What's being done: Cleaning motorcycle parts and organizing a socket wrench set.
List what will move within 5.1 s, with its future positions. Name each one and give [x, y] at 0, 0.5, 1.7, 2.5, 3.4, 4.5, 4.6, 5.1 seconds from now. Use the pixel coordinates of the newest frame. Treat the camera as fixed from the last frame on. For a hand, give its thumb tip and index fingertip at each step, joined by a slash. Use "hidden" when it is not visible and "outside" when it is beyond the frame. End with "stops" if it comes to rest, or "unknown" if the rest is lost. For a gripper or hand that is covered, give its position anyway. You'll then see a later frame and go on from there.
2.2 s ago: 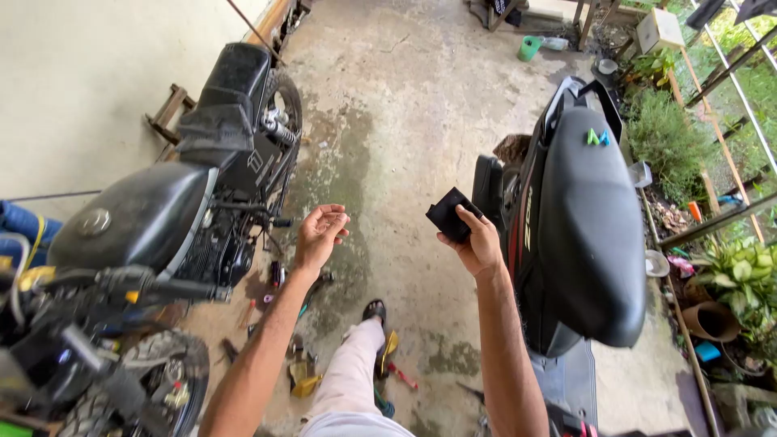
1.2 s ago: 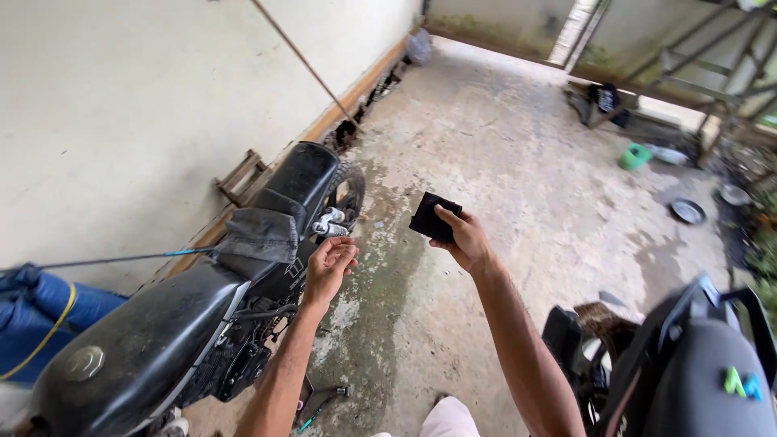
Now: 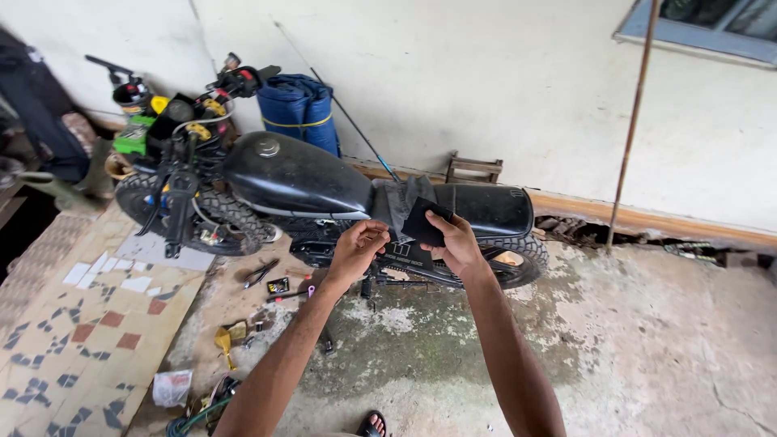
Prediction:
black cloth: [425, 222] [383, 272] [365, 250] [327, 279] [325, 321] [324, 320] [318, 315] [304, 316]
silver metal socket: hidden hidden hidden hidden hidden [312, 331] [307, 323] [295, 315]
left hand: [387, 234]/[388, 229] [349, 290]/[349, 283] [348, 275]/[345, 272] [311, 302]/[306, 301] [324, 343]/[322, 342] [317, 330]/[312, 329] [310, 325]/[305, 323] [299, 315]/[291, 313]
right hand: [424, 210]/[426, 219] [377, 261]/[383, 264] [357, 244]/[361, 244] [322, 276]/[323, 274] [319, 321]/[321, 317] [321, 320]/[322, 314] [316, 314]/[316, 308] [305, 313]/[298, 313]

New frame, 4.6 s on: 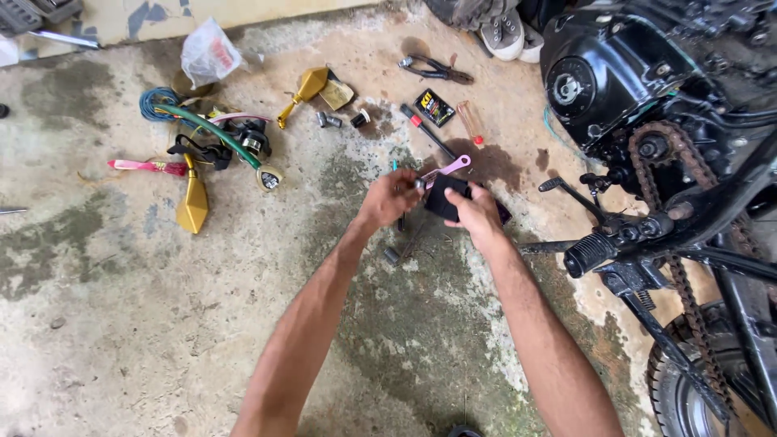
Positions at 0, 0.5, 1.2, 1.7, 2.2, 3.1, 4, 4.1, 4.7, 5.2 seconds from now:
black cloth: [446, 197] [457, 136] [477, 124] [498, 138] [479, 163] [475, 163] [499, 166] [491, 166] [477, 180] [469, 172]
silver metal socket: [419, 186] [442, 116] [452, 127] [452, 119] [447, 144] [446, 153] [450, 132] [444, 128] [432, 147] [431, 127]
left hand: [420, 193]/[417, 183] [448, 126]/[440, 102] [450, 131]/[455, 106] [465, 129]/[447, 83] [460, 157]/[439, 107] [457, 174]/[422, 139] [472, 168]/[451, 104] [466, 163]/[445, 98] [448, 168]/[440, 107] [436, 127]/[440, 98]
right hand: [449, 190]/[456, 185] [474, 123]/[453, 118] [490, 109]/[481, 85] [489, 132]/[488, 100] [483, 138]/[462, 146] [468, 134]/[459, 126] [487, 144]/[490, 114] [473, 147]/[478, 117] [469, 147]/[462, 128] [465, 146]/[454, 120]

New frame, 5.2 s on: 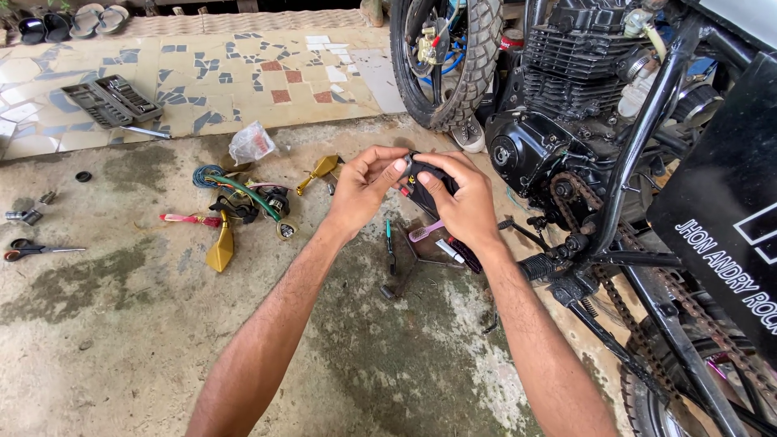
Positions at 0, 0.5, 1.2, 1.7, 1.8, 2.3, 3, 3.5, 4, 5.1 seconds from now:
black cloth: [426, 185] [447, 165] outside hidden hidden hidden hidden hidden hidden hidden
silver metal socket: [404, 164] [397, 143] outside hidden hidden hidden hidden hidden hidden hidden
left hand: [407, 162]/[409, 148] [401, 147]/[393, 129] outside unknown
right hand: [423, 169]/[414, 153] [438, 149]/[440, 139] outside unknown

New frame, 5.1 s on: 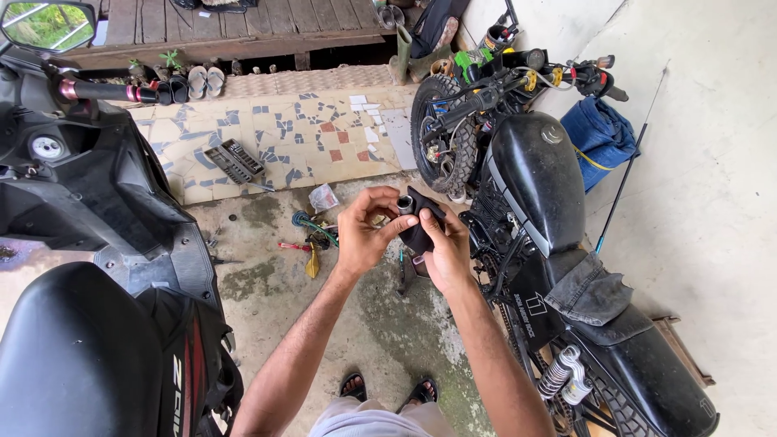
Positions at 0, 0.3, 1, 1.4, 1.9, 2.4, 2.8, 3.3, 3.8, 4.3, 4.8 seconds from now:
black cloth: [421, 222] [416, 215] [425, 199] [413, 204] [396, 217] [385, 217] [374, 214] [366, 211] [361, 213] [367, 217] [356, 213]
silver metal socket: [404, 204] [401, 204] [392, 184] [383, 190] [381, 204] [373, 198] [349, 192] [339, 188] [334, 190] stops
left hand: [417, 219]/[396, 192] [403, 214]/[399, 190] [396, 197]/[398, 173] [389, 198]/[394, 179] [381, 186]/[388, 200] [374, 179]/[379, 193] [362, 191]/[353, 181] [357, 200]/[338, 181] [344, 193]/[341, 178] [342, 202]/[351, 195] [344, 195]/[333, 196]
right hand: [423, 211]/[420, 206] [420, 201]/[414, 199] [424, 194]/[419, 175] [405, 207]/[395, 188] [398, 214]/[386, 205] [378, 211]/[374, 201] [360, 201]/[357, 193] [363, 188]/[361, 192] [353, 193]/[349, 189] [361, 192]/[356, 198] [348, 188]/[349, 195]

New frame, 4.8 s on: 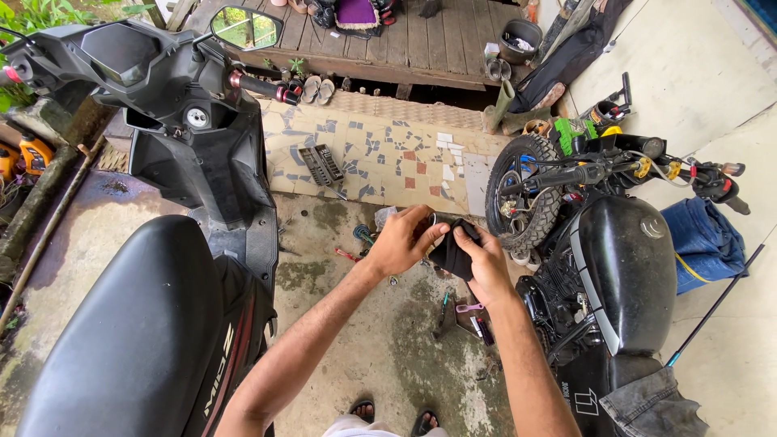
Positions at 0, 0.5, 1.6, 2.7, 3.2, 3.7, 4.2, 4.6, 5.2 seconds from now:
black cloth: [454, 250] [478, 246] [530, 236] [576, 213] [544, 213] [529, 239] [564, 218] [564, 219] [544, 216]
silver metal socket: [435, 220] hidden [520, 211] [559, 210] [525, 207] [535, 208] [545, 208] [556, 212] [528, 203]
left hand: [447, 229]/[434, 227] [460, 231]/[468, 214] [538, 220]/[532, 202] [565, 218]/[558, 206] [524, 204]/[529, 198] [510, 211]/[510, 233] [557, 213]/[539, 205] [569, 221]/[559, 197] [535, 211]/[529, 190]
right hand: [455, 225]/[452, 231] [475, 221]/[472, 230] [531, 221]/[520, 224] [578, 205]/[566, 212] [535, 210]/[541, 205] [521, 237]/[520, 230] [571, 206]/[566, 196] [561, 197]/[556, 202] [540, 215]/[538, 197]

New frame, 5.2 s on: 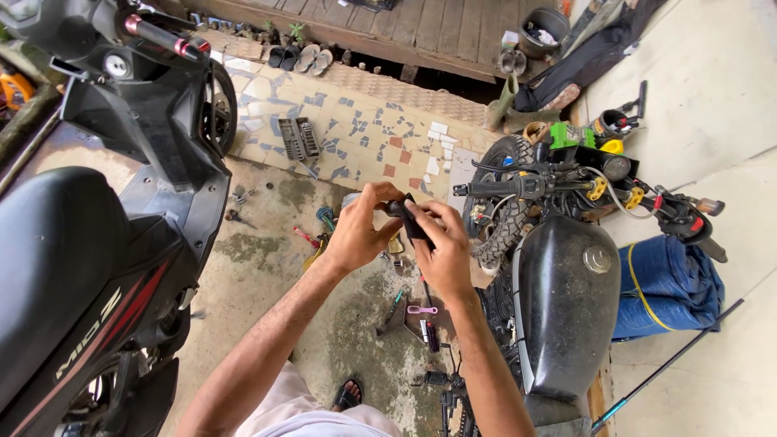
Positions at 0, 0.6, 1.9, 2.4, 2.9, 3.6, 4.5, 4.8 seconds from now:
black cloth: [415, 227] [348, 216] [322, 115] [390, 62] [429, 39] outside outside outside
silver metal socket: [393, 209] hidden [314, 96] [383, 37] [424, 23] hidden outside outside
left hand: [403, 219]/[394, 193] [328, 179]/[326, 185] [319, 101]/[317, 92] [389, 42]/[384, 40] [426, 31]/[424, 28] outside outside outside
right hand: [414, 226]/[408, 204] [337, 197]/[340, 184] [324, 105]/[330, 102] [392, 42]/[394, 42] [428, 14]/[427, 26] outside outside outside

